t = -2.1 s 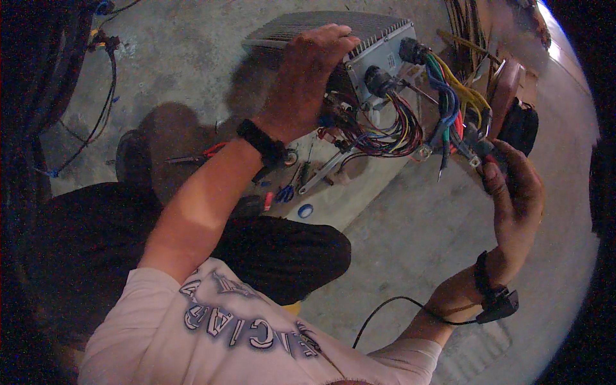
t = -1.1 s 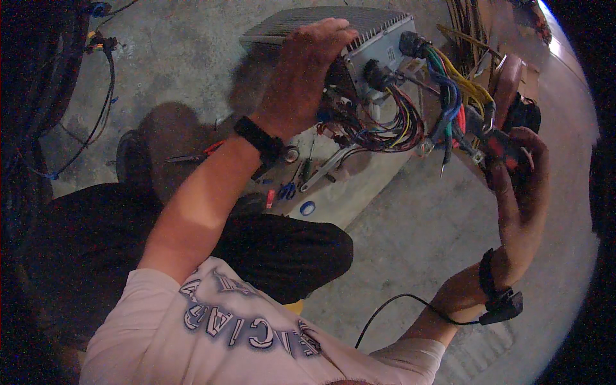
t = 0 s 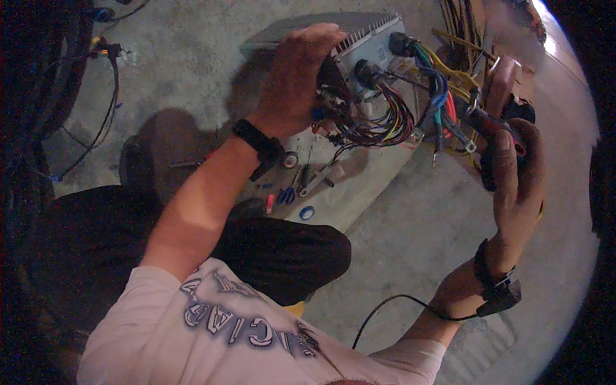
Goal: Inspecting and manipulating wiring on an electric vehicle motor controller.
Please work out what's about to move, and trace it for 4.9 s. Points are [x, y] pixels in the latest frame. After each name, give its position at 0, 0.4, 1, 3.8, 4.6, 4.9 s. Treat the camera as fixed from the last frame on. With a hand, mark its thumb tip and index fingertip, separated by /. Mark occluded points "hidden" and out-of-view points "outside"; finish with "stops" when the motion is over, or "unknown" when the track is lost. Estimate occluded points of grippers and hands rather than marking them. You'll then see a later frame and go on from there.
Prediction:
finned metal motor controller with wires: [345, 48] [340, 47] [342, 58] [336, 79] [333, 60] [327, 55]
red and black screwdriver: [464, 112] [461, 109] [458, 120] [433, 154] [443, 132] [449, 109]
left hand: [335, 91]/[343, 37] [327, 89]/[335, 36] [330, 101]/[339, 53] [314, 102]/[328, 76] [314, 80]/[324, 51] [316, 78]/[318, 49]
right hand: [493, 146]/[510, 117] [496, 146]/[508, 120] [488, 151]/[503, 127] [461, 193]/[462, 157] [469, 164]/[471, 131] [476, 124]/[476, 109]

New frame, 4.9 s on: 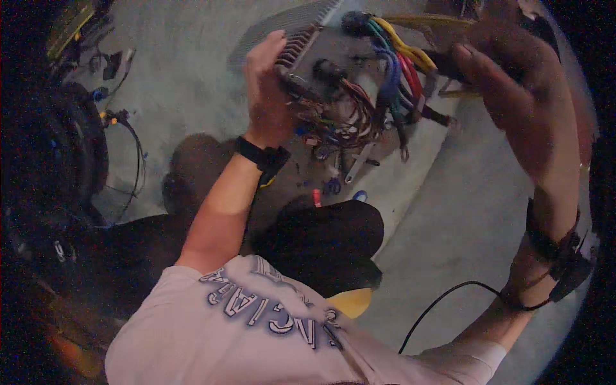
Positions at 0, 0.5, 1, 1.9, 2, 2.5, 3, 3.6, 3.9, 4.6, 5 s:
finned metal motor controller with wires: [303, 46] [242, 18] [237, 20] [175, 8] [170, 8] [155, 8] [169, 9] [190, 12] [185, 12] [227, 24] [232, 39]
red and black screwdriver: [438, 61] hidden hidden [316, 123] [314, 126] [285, 131] [269, 130] [277, 127] [293, 116] [332, 145] [371, 163]
left hand: [304, 72]/[289, 45] [184, 31]/[212, 15] [196, 42]/[200, 13] [157, 26]/[136, 3] [155, 22]/[134, 1] [119, 35]/[120, 5] [134, 44]/[123, 30] [132, 30]/[140, 9] outside outside [265, 5]/outside
right hand: [476, 69]/[472, 50] [455, 148]/[452, 134] [426, 110]/[418, 99] [334, 136]/[329, 127] [328, 141]/[327, 131] [302, 144]/[301, 136] [291, 138]/[283, 132] [293, 139]/[285, 133] [302, 139]/[295, 127] [343, 171]/[346, 152] [402, 208]/[410, 180]

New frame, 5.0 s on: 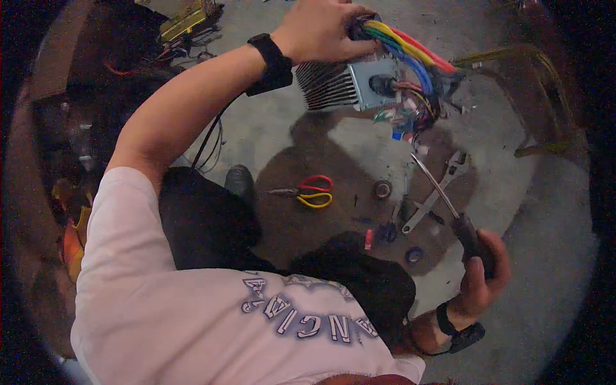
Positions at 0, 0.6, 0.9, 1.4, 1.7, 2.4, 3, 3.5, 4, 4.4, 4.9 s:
finned metal motor controller with wires: [350, 73] [383, 89] [379, 94] [375, 92] [372, 89] [369, 88] [367, 91] [363, 90] [363, 87] [366, 89] [369, 89]
red and black screwdriver: [457, 217] [468, 152] [464, 141] [457, 128] [448, 122] [443, 108] [447, 104] [451, 95] [457, 83] [457, 86] [447, 102]
left hand: [379, 48]/[378, 15] [416, 64]/[406, 31] [410, 68]/[399, 27] [407, 68]/[390, 34] [399, 57]/[387, 31] [394, 54]/[380, 33] [400, 64]/[378, 42] [408, 55]/[379, 51] [410, 50]/[371, 51] [411, 52]/[367, 49] [410, 59]/[378, 44]
right hand: [476, 268]/[489, 240] [480, 200]/[499, 172] [479, 176]/[495, 153] [465, 157]/[479, 136] [456, 158]/[473, 134] [455, 134]/[470, 109] [467, 125]/[481, 103] [471, 107]/[486, 89] [479, 90]/[491, 78] [482, 97]/[496, 82] [465, 113]/[482, 90]

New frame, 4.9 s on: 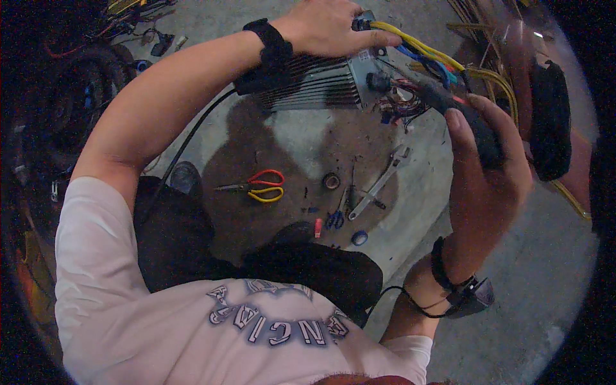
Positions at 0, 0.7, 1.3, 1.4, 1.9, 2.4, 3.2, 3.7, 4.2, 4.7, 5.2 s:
red and black screwdriver: [438, 99] [437, 81] [437, 81] [437, 81] [438, 83] [439, 83] [439, 83] [437, 82] [435, 90] [431, 98] [429, 99]
left hand: [388, 47]/[351, 26] [396, 39]/[339, 29] [394, 40]/[336, 29] [394, 40]/[336, 29] [394, 39]/[335, 30] [396, 38]/[336, 27] [394, 39]/[336, 26] [393, 37]/[336, 27] stops
right hand: [456, 114]/[474, 96] [458, 92]/[471, 80] [461, 90]/[472, 81] [460, 91]/[471, 82] [462, 92]/[470, 85] [462, 93]/[470, 87] [463, 93]/[471, 86] [460, 96]/[470, 87] [451, 118]/[466, 101] [445, 130]/[459, 109] [442, 134]/[457, 113]

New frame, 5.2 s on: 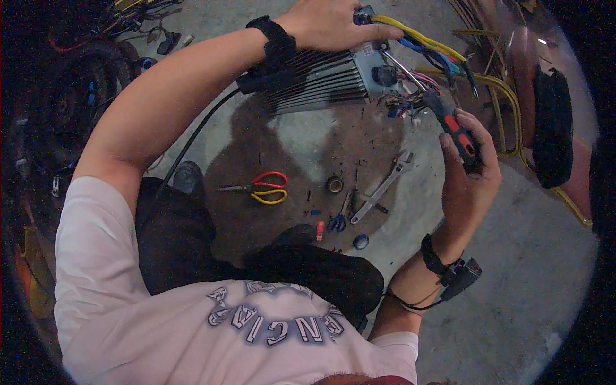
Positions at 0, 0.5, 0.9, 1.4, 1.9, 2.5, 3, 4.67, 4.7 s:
red and black screwdriver: [433, 102] [432, 102] [430, 99] [438, 84] [438, 76] [442, 89] stops
right hand: [445, 137]/[460, 117] [444, 136]/[458, 119] [445, 132]/[457, 115] [456, 111]/[466, 87] [455, 99]/[465, 78] [459, 113]/[468, 99] stops

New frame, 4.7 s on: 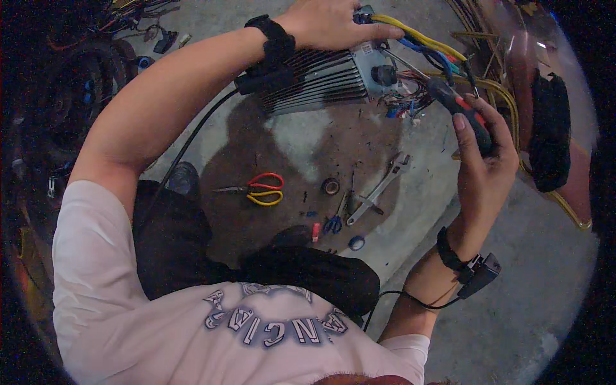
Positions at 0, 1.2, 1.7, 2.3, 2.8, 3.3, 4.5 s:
red and black screwdriver: [441, 90] [437, 92] [438, 93] [439, 93] [439, 93] [441, 93] [441, 78]

